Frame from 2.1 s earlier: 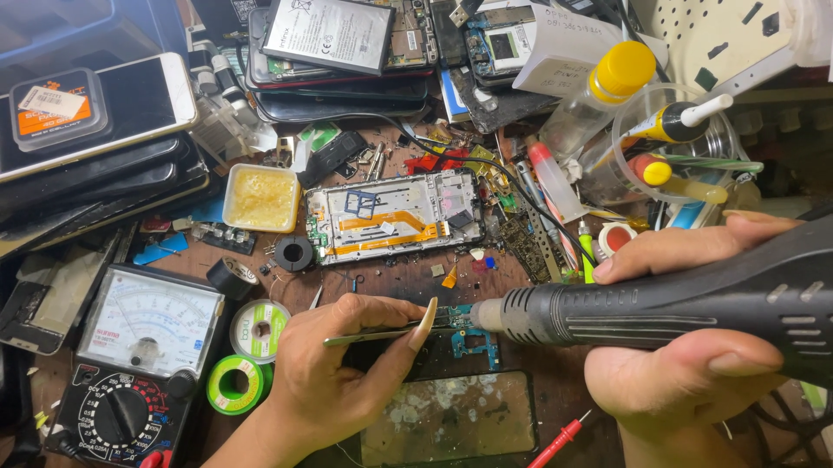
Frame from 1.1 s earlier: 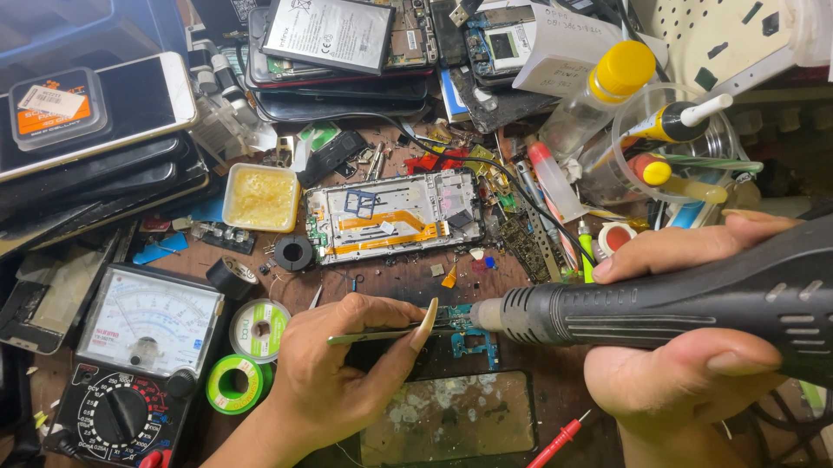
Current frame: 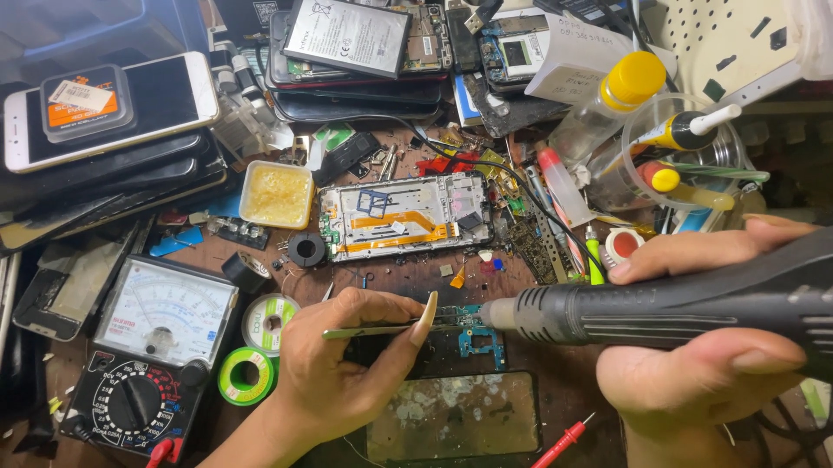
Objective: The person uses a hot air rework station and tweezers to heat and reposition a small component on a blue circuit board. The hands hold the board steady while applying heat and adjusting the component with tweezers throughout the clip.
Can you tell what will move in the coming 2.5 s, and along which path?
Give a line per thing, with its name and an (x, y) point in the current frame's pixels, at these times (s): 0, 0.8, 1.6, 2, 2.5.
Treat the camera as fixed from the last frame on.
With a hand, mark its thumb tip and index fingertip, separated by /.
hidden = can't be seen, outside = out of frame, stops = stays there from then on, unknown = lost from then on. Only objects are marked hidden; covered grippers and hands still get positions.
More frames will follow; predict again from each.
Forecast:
black hot air gun handpiece: (664, 311) (757, 308) (753, 301) (738, 298) (733, 279)
metal tweezers: (388, 329) (370, 330) (396, 337) stops
left hand: (421, 326)/(406, 310) (403, 324)/(382, 318) (423, 327)/(409, 321) (425, 330)/(413, 321) (429, 334)/(425, 318)
right hand: (771, 343)/(650, 317) outside/(815, 330) outside outside/(820, 291) (825, 298)/(790, 350)

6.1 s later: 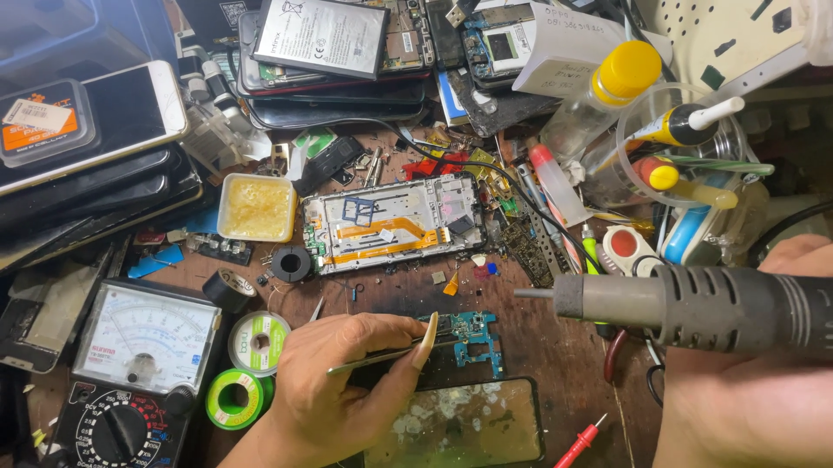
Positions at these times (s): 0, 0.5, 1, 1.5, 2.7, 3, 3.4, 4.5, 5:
black hot air gun handpiece: (716, 308) (672, 320) (669, 323) (678, 326) stops
right hand: (808, 254)/(773, 328) (824, 355)/(676, 300) (831, 362)/(680, 310) outside/(705, 305) outside/(710, 306) outside/(710, 309) outside/(704, 302) outside/(712, 305) outside/(715, 312)

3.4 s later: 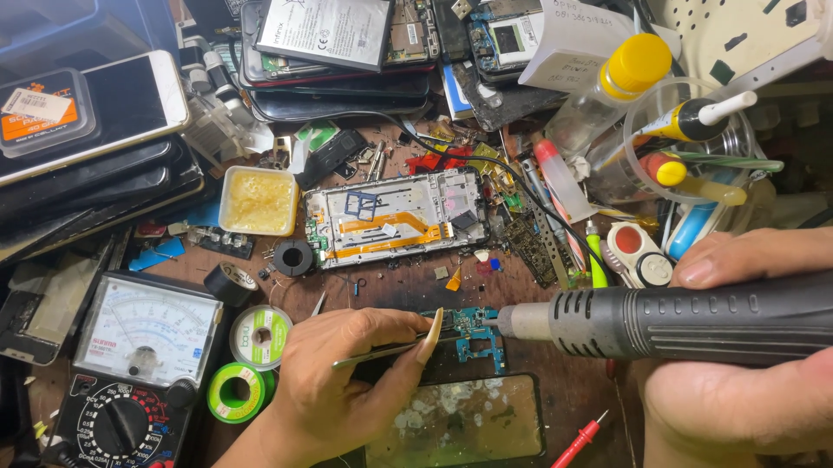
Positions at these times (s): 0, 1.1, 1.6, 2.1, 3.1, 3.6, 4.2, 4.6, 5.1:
right hand: outside/(711, 298) outside/(718, 302) outside/(722, 309) outside/(719, 308) outside/(715, 306) outside/(702, 300) outside/(687, 299) outside/(675, 292) outside/(680, 299)

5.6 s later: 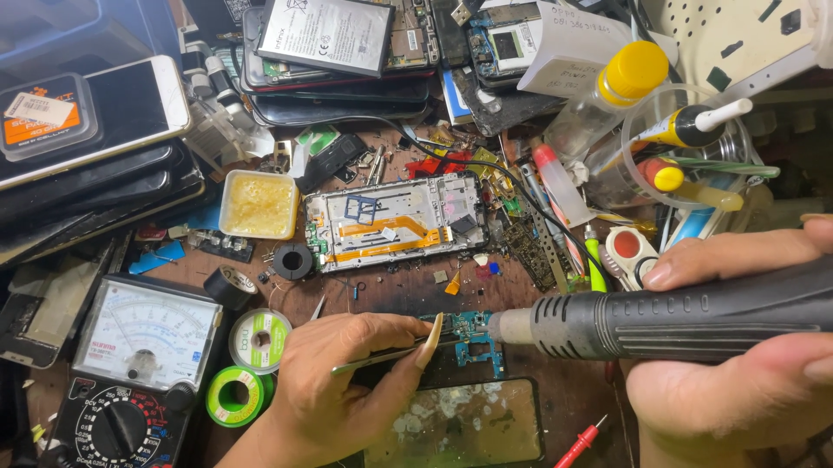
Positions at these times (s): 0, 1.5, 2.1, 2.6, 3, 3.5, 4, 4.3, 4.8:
black hot air gun handpiece: (677, 324) (667, 321) (666, 320) (660, 320) (661, 327) stops
metal tweezers: (394, 356) (395, 357) (395, 356) (395, 355) (389, 357) (376, 356) (388, 373) stops
left hand: (428, 345)/(420, 331) (430, 346)/(421, 332) (430, 345)/(421, 333) (430, 347)/(421, 332) (422, 345)/(417, 332) (413, 342)/(403, 333) (422, 358)/(408, 352) stops
right hand: outside/(679, 309) (821, 345)/(678, 311) (808, 354)/(674, 306) (785, 347)/(705, 293) (811, 361)/(684, 326) (809, 367)/(709, 304) (796, 366)/(701, 318) (779, 359)/(652, 321) (772, 356)/(636, 316)

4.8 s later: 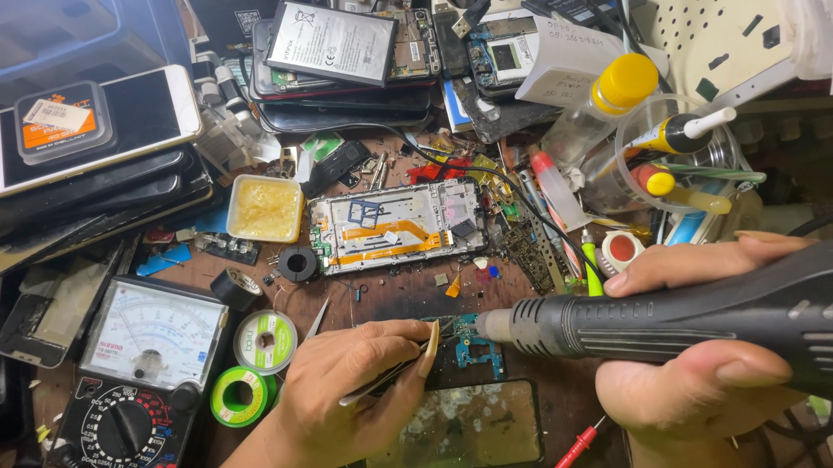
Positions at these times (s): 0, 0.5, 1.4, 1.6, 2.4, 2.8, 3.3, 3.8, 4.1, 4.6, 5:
right hand: (753, 345)/(630, 315) (746, 351)/(625, 310) (749, 350)/(637, 329) (755, 351)/(641, 330) (749, 352)/(635, 322) (752, 353)/(631, 319) (749, 348)/(634, 324) (753, 352)/(633, 318) (753, 354)/(630, 313) (749, 352)/(633, 319) (743, 350)/(634, 328)

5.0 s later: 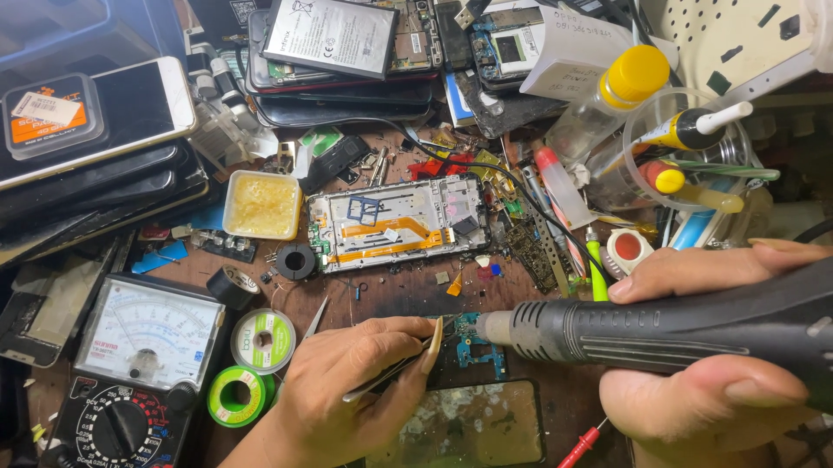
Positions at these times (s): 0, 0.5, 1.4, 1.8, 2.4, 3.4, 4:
black hot air gun handpiece: (657, 333) (660, 330) (659, 330) (677, 336) (703, 342) (667, 344) (645, 337)
metal tweezers: (396, 368) (397, 368) (395, 367) (370, 343) (369, 346) (381, 348) (371, 353)
left hand: (430, 353)/(415, 349) (431, 353)/(416, 350) (429, 353)/(415, 348) (404, 335)/(384, 330) (408, 335)/(391, 330) (410, 345)/(399, 333) (404, 343)/(403, 331)
right hand: (761, 359)/(641, 330) (761, 349)/(659, 338) (761, 363)/(644, 321) (785, 364)/(647, 322) (790, 361)/(814, 284) (772, 376)/(728, 288) (770, 374)/(659, 332)

